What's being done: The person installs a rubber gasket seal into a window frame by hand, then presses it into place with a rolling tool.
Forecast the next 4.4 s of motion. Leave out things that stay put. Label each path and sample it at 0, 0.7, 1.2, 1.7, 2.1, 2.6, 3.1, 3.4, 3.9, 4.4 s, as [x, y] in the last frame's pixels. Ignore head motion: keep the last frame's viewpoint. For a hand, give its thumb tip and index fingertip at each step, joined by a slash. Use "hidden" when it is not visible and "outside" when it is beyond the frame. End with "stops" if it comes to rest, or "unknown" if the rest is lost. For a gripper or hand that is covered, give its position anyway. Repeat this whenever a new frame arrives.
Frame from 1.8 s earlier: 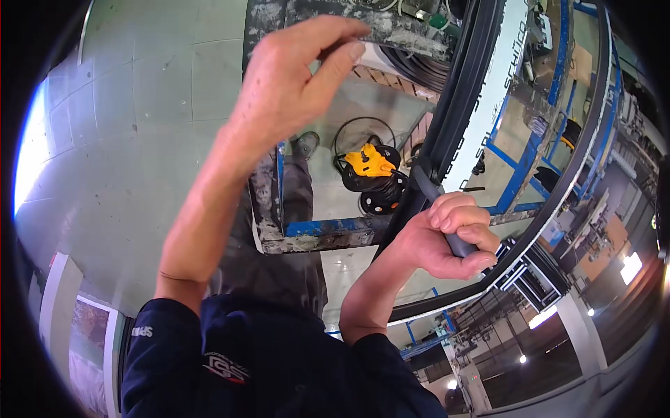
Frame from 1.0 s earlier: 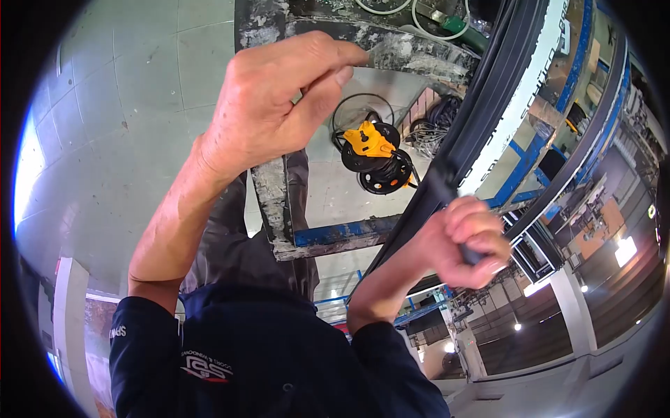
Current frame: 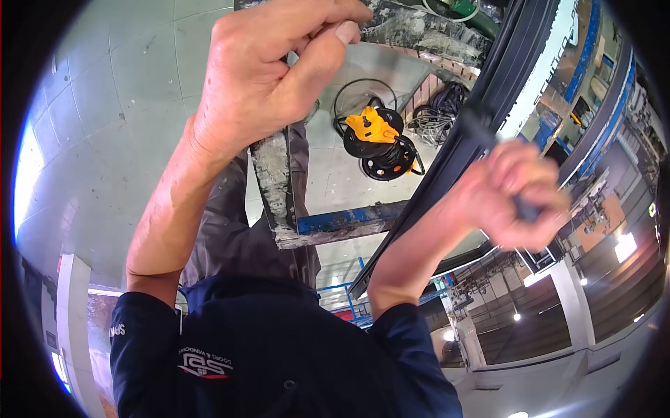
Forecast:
dark gray gasket roller tool: [496, 155] [455, 210] [447, 222] [439, 233] [469, 203] [455, 214] [496, 168] [512, 139] [405, 285] [474, 211]
black rubber gasket strip: [474, 96] [474, 96] [474, 96] [474, 96] [474, 96] [474, 96] [474, 96] [474, 96] [474, 96] [412, 132]
right hand: [558, 224]/[532, 192] [505, 261]/[482, 241] unknown

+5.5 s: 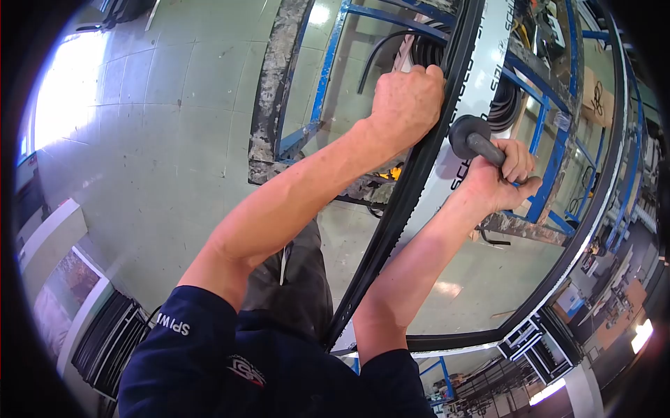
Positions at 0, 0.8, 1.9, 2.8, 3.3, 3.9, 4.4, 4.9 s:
dark gray gasket roller tool: [483, 146] [482, 149] [525, 176] [507, 174] [504, 173] stops
black rubber gasket strip: [434, 136] [436, 108] [440, 103] [443, 84] [441, 90] [442, 90] [438, 101] [437, 101]
left hand: [439, 89]/[425, 87] [442, 68]/[435, 87] [446, 65]/[429, 64] [449, 61]/[438, 71] [440, 76]/[422, 81] [443, 70]/[435, 79] [444, 77]/[433, 88] [443, 72]/[428, 82]
right hand: [546, 181]/[528, 178] [540, 180]/[528, 179] [526, 191]/[528, 192] [512, 190]/[515, 187] stops

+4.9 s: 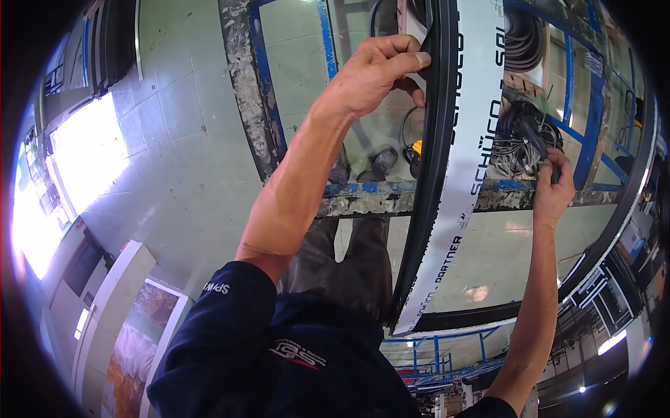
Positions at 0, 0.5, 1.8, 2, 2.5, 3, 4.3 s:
black rubber gasket strip: [431, 99] [433, 97] [433, 97] [433, 96] [432, 97] [433, 97] [432, 114]
left hand: [430, 57]/[417, 75] [438, 58]/[432, 73] [430, 55]/[409, 58] [431, 58]/[414, 58] [427, 68]/[412, 76] [429, 61]/[419, 79] [431, 94]/[417, 107]

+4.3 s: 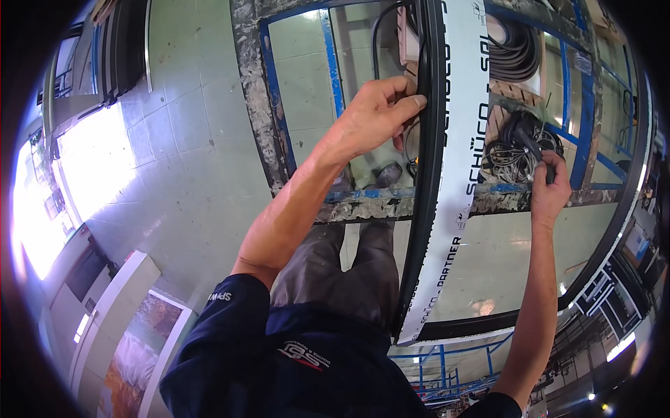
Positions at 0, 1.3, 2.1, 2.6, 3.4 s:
left hand: [424, 102]/[412, 114] [425, 83]/[418, 104] [423, 97]/[424, 104] [425, 86]/[422, 97] [427, 95]/[417, 103]

